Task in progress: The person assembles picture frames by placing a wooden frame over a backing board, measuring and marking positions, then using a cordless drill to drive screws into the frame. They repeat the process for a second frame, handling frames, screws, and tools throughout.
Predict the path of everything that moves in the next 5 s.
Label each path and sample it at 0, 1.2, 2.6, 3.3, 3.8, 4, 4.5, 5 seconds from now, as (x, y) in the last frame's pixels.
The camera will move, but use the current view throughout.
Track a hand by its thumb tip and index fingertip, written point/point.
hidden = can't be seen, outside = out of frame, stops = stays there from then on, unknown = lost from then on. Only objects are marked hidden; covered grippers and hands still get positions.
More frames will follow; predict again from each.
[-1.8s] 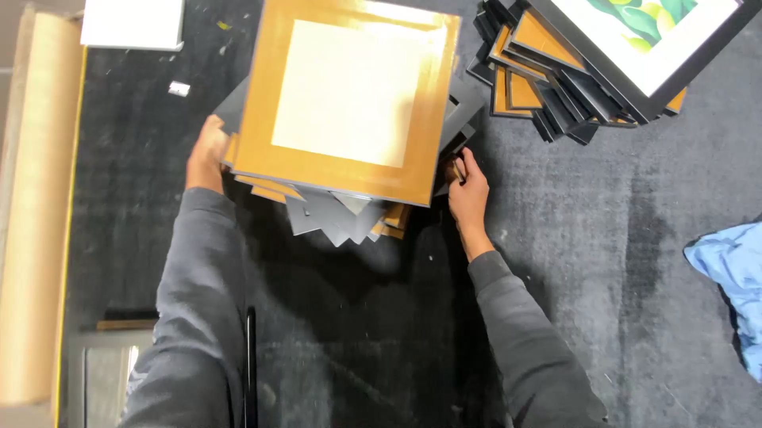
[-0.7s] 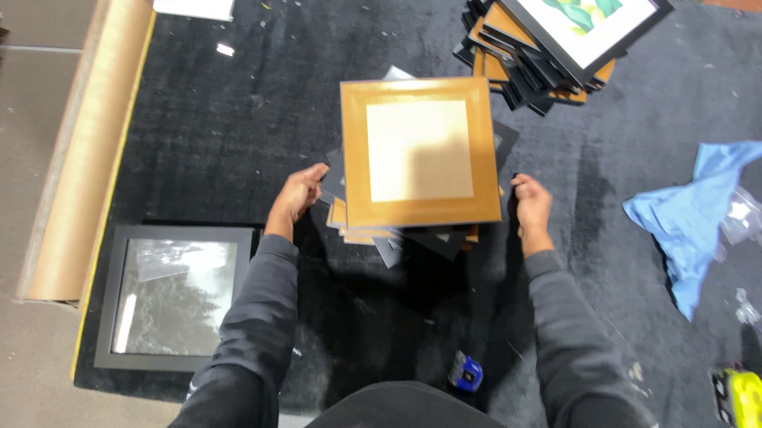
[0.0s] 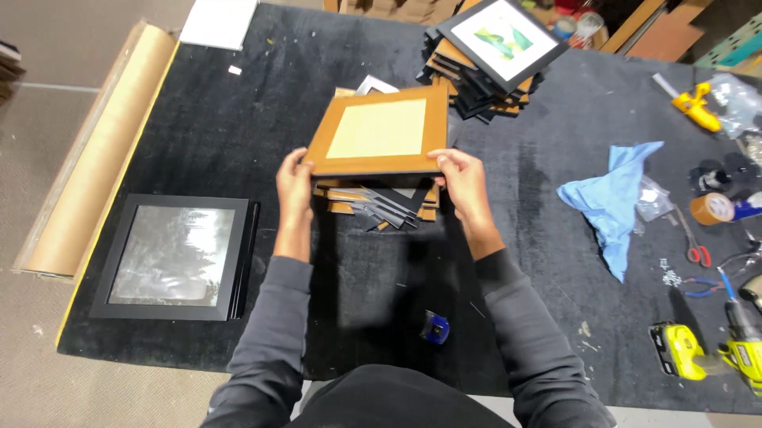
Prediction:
square picture frame with brown taped back: (379, 128) (526, 315) (546, 293) stops
blue tape measure: (435, 328) hidden (461, 324) (533, 403) (489, 381) (492, 378) (495, 381) (499, 383)
left hand: (313, 161)/(307, 146) (458, 276)/(461, 286) (480, 338)/(457, 314) (551, 386)/(541, 384) (507, 359)/(502, 370) (507, 357)/(502, 366) (509, 359)/(505, 368) (512, 360)/(508, 370)
right hand: (441, 157)/(432, 151) (606, 295)/(602, 290) (566, 341)/(558, 328) (539, 388)/(532, 377) (565, 337)/(566, 333) (563, 336)/(565, 333) (550, 341)/(554, 338) (556, 338)/(558, 340)

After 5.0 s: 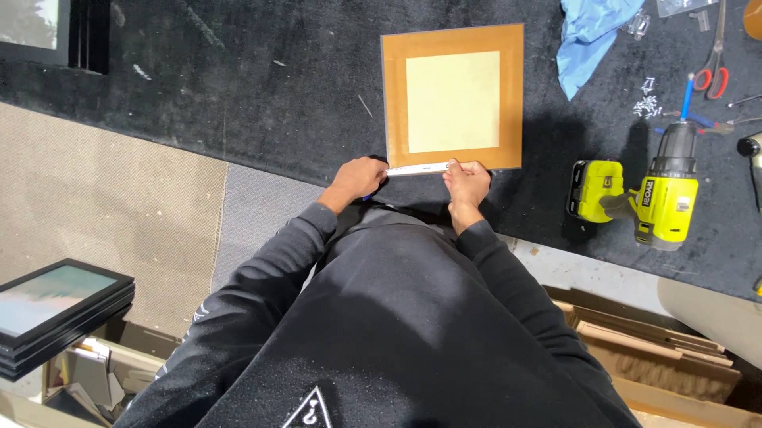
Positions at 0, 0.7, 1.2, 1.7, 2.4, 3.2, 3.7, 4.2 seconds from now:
blue tape measure: (367, 193) (365, 209) (332, 167) (338, 121) (352, 97) (345, 104) stops
light blue cloth: (592, 32) (592, 32) (592, 32) (592, 32) (592, 32) (592, 32) (592, 32) outside
left hand: (386, 173)/(380, 182) (384, 187)/(380, 200) (353, 136)/(353, 151) (354, 95)/(348, 110) (372, 96)/(359, 69) (411, 161)/(432, 135) (405, 162)/(426, 132) (403, 159)/(428, 132)
right hand: (450, 161)/(453, 164) (476, 180)/(473, 180) (582, 126)/(596, 117) (633, 100)/(649, 89) (647, 88)/(651, 87) (477, 108)/(473, 104) (556, 98)/(556, 81) (549, 1)/outside

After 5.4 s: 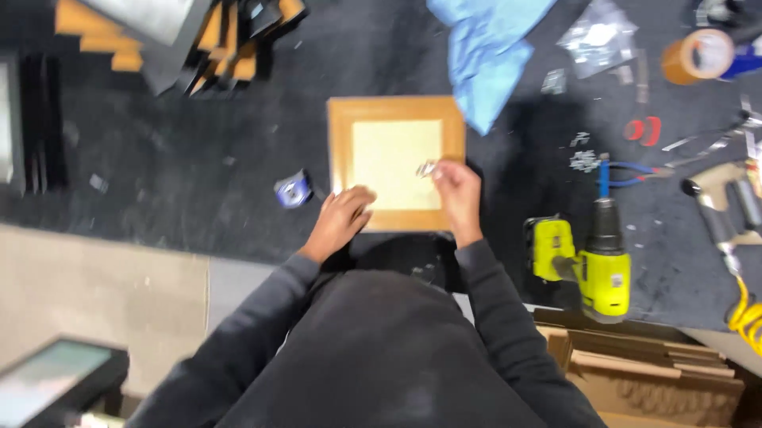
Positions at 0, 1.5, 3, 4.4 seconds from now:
lime green cordless drill: (593, 269) (593, 269) (593, 269) (532, 273)
small metal sawtooth hanger: (426, 169) (392, 230) (391, 229) (390, 235)
small screw: (416, 174) (416, 174) (416, 174) (397, 184)
left hand: (370, 215)/(374, 200) (390, 230)/(388, 221) (383, 228)/(391, 215) (398, 182)/(407, 182)
right hand: (434, 171)/(435, 163) (404, 230)/(405, 223) (444, 253)/(446, 243) (509, 276)/(517, 257)

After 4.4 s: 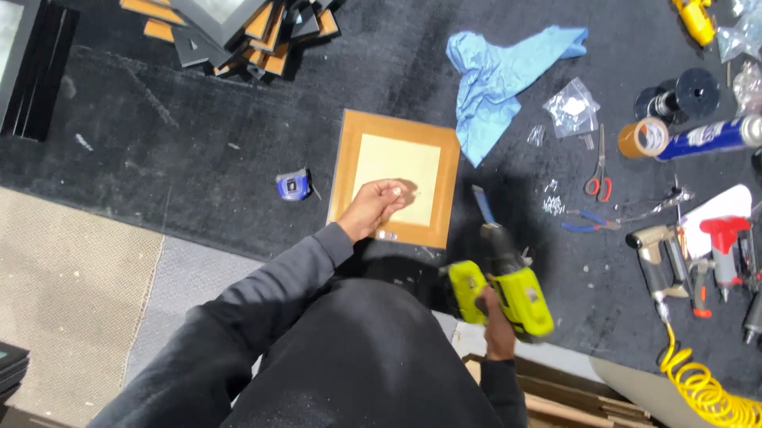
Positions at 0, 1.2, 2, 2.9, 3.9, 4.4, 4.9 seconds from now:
lime green cordless drill: (508, 289) (455, 302) (447, 290) (428, 256) (418, 258) stops
small screw: (399, 190) (368, 218) (376, 217) hidden hidden hidden hidden
left hand: (401, 189)/(409, 190) (363, 209)/(370, 213) (376, 214)/(380, 211) (386, 235)/(406, 234) (385, 232)/(392, 207) stops
right hand: (487, 291)/(494, 276) (442, 313)/(445, 300) (436, 301)/(447, 286) (423, 273)/(448, 265) (414, 278)/(440, 261) (413, 267)/(439, 259) (416, 267)/(439, 259)

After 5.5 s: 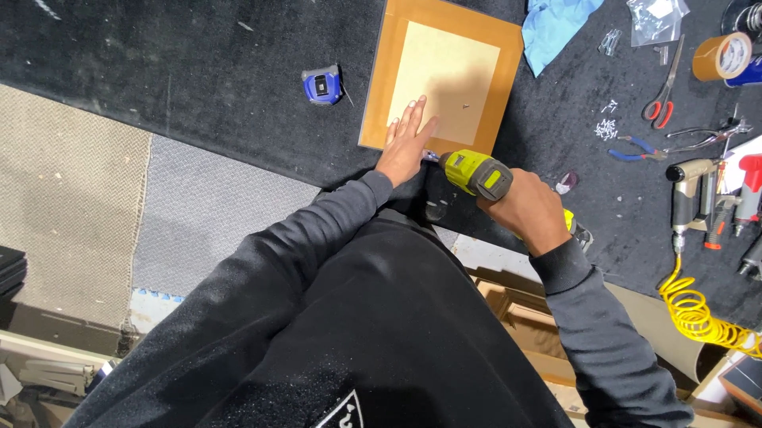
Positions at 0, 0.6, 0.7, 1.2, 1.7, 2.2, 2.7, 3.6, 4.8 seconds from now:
lime green cordless drill: (477, 176) (479, 175) (481, 179) (549, 224) (513, 258) (501, 233) (499, 224) (500, 219) (506, 193)
small screw: (466, 106) (466, 106) (466, 106) (466, 106) (456, 116) (445, 128) (420, 122) (414, 119) (422, 141)
left hand: (420, 153)/(437, 120) (423, 152)/(437, 119) (425, 151)/(438, 118) (454, 114)/(464, 93) (464, 102)/(466, 107) (438, 126)/(446, 121) (416, 122)/(423, 117) (409, 116)/(415, 113) (428, 141)/(432, 140)
right hand: (477, 196)/(497, 187) (475, 196)/(497, 188) (477, 201)/(498, 191) (526, 222)/(531, 225) (491, 255)/(505, 248) (471, 240)/(487, 229) (464, 237)/(476, 221) (469, 231)/(472, 229) (494, 215)/(502, 196)

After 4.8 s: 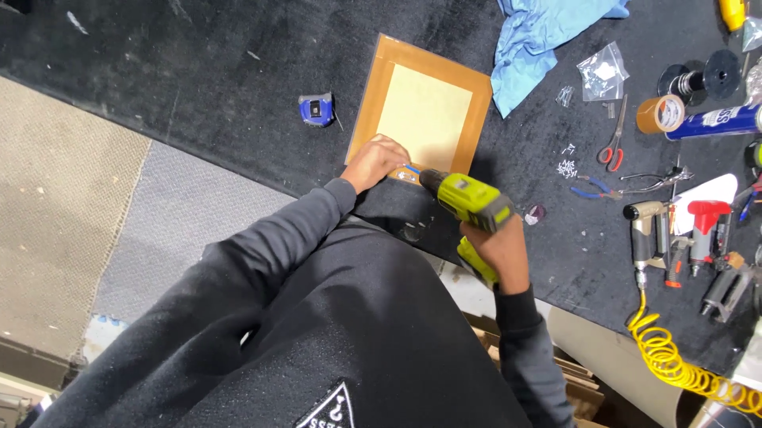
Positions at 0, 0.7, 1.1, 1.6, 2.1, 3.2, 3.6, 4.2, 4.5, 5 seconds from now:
lime green cordless drill: (473, 204) (442, 184) (440, 182) (435, 178) (432, 176) (430, 174) (429, 176) (437, 177) (535, 179) (550, 197)
left hand: (407, 164)/(411, 164) (388, 170)/(405, 172) (389, 171)/(407, 174) (361, 153)/(379, 148) (352, 168)/(360, 146) (350, 180)/(358, 145) (350, 183)/(359, 146) (345, 179)/(358, 146) (339, 172)/(354, 148) (320, 132)/(317, 90)
right hand: (461, 222)/(470, 208) (442, 199)/(457, 195) (437, 198)/(456, 195) (432, 193)/(452, 188) (425, 195)/(451, 184) (423, 192)/(447, 182) (423, 196)/(447, 185) (438, 202)/(454, 182) (512, 186)/(535, 165) (538, 168)/(533, 187)

